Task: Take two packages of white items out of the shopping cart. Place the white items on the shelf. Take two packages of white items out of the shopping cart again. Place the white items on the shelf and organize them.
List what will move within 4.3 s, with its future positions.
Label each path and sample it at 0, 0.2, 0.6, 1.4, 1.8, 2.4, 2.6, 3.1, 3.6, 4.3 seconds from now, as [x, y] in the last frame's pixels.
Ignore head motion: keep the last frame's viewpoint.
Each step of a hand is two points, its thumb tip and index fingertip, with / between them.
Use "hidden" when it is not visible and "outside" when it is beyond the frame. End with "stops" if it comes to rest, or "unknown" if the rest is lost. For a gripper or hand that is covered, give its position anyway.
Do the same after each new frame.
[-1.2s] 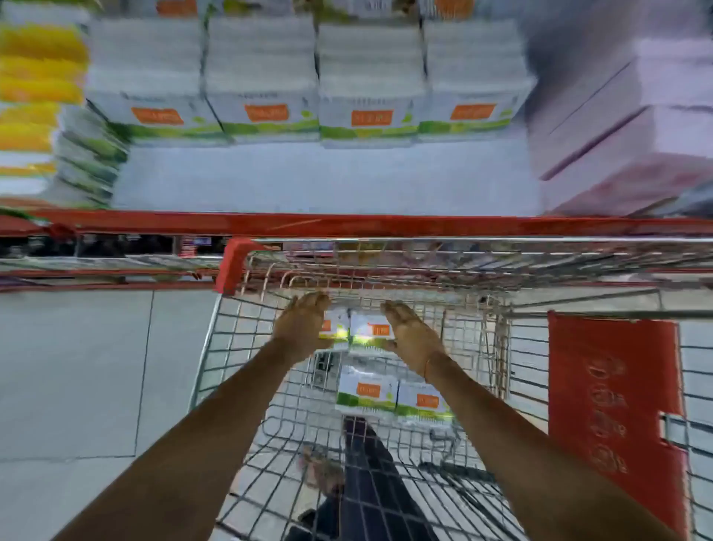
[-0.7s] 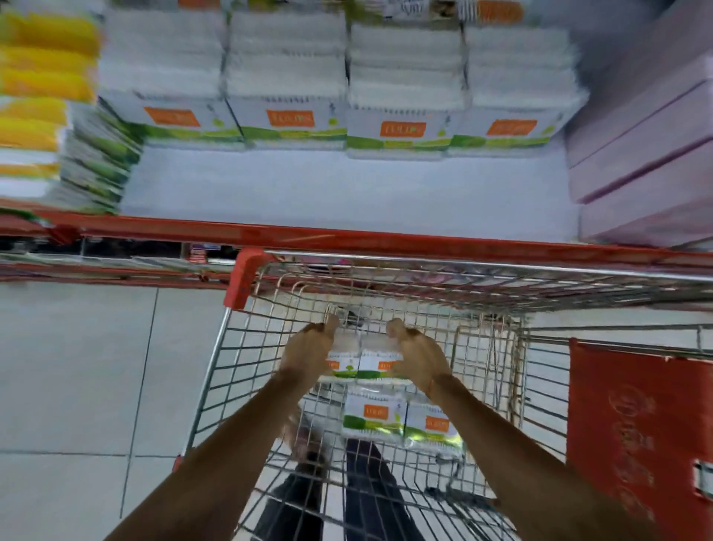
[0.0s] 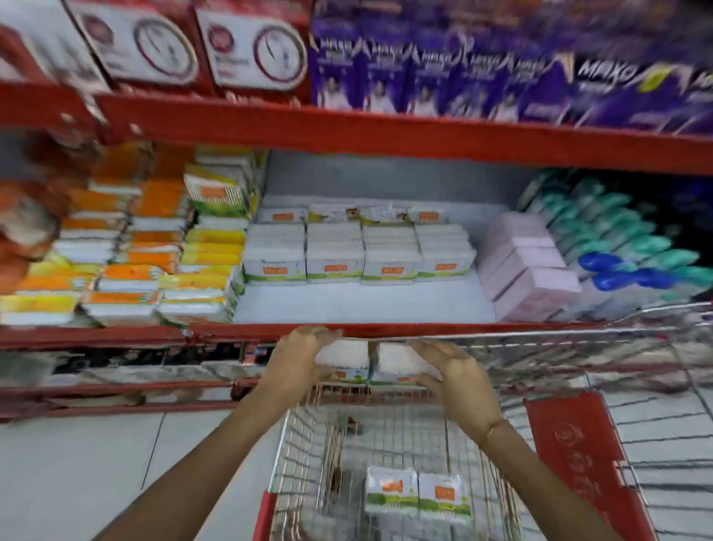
white packet with orange and green label: [343, 360] [304, 295] [287, 295] [259, 301] stops
white packet with orange and green label: [399, 364] [379, 305] [330, 292] [332, 299] stops
white packet with orange and green label: [391, 491] [391, 491] [391, 491] [391, 491] [391, 491] [403, 484] [405, 489] [399, 474] [419, 356] [418, 299]
white packet with orange and green label: [443, 496] [443, 496] [443, 496] [443, 496] [443, 496] [434, 486] [433, 492] [442, 469] [472, 361] [471, 299]
left hand: [335, 374]/[341, 328] [299, 312]/[294, 263] [279, 310]/[280, 267] [336, 328]/[338, 312] [411, 395]/[408, 392] [392, 512]/[391, 456] [386, 500]/[394, 459] [391, 482]/[392, 444] [388, 365]/[408, 321] [401, 304]/[425, 265]
right hand: [415, 378]/[410, 340] [389, 324]/[392, 285] [337, 301]/[336, 263] [370, 334]/[370, 314] [448, 421]/[443, 409] [435, 510]/[430, 451] [435, 505]/[433, 462] [441, 482]/[434, 441] [476, 386]/[473, 342] [473, 306]/[462, 274]

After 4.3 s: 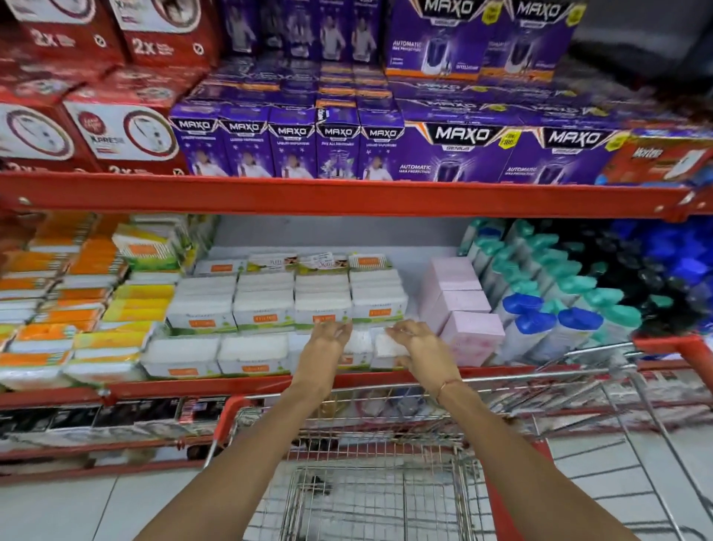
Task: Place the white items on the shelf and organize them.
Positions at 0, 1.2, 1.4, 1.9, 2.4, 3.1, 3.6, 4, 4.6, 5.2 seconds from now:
white packet with orange and green label: [182, 357] [192, 348] [196, 338] [191, 330] stops
white packet with orange and green label: [254, 354] [250, 349] [254, 337] [254, 327] stops
white packet with orange and green label: [340, 350] [336, 348] [336, 348] [336, 348] [336, 348] [330, 326] [325, 323] stops
white packet with orange and green label: [396, 348] [399, 347] [399, 347] [399, 347] [399, 347] [388, 321] [377, 315] stops
left hand: [325, 355]/[349, 314] [187, 347]/[193, 357] [193, 337]/[197, 342] [195, 328]/[205, 342] [285, 343]/[298, 371] [320, 326]/[318, 330] [281, 313]/[286, 322] [231, 332]/[221, 282] [226, 332]/[216, 294] [300, 334]/[285, 265]
right hand: [398, 355]/[387, 322] [256, 347]/[269, 351] [262, 337]/[271, 343] [266, 325]/[263, 335] [344, 351]/[335, 360] [395, 319]/[392, 327] [365, 295]/[359, 320] [291, 327]/[311, 274] [225, 331]/[255, 274] [331, 321]/[352, 257]

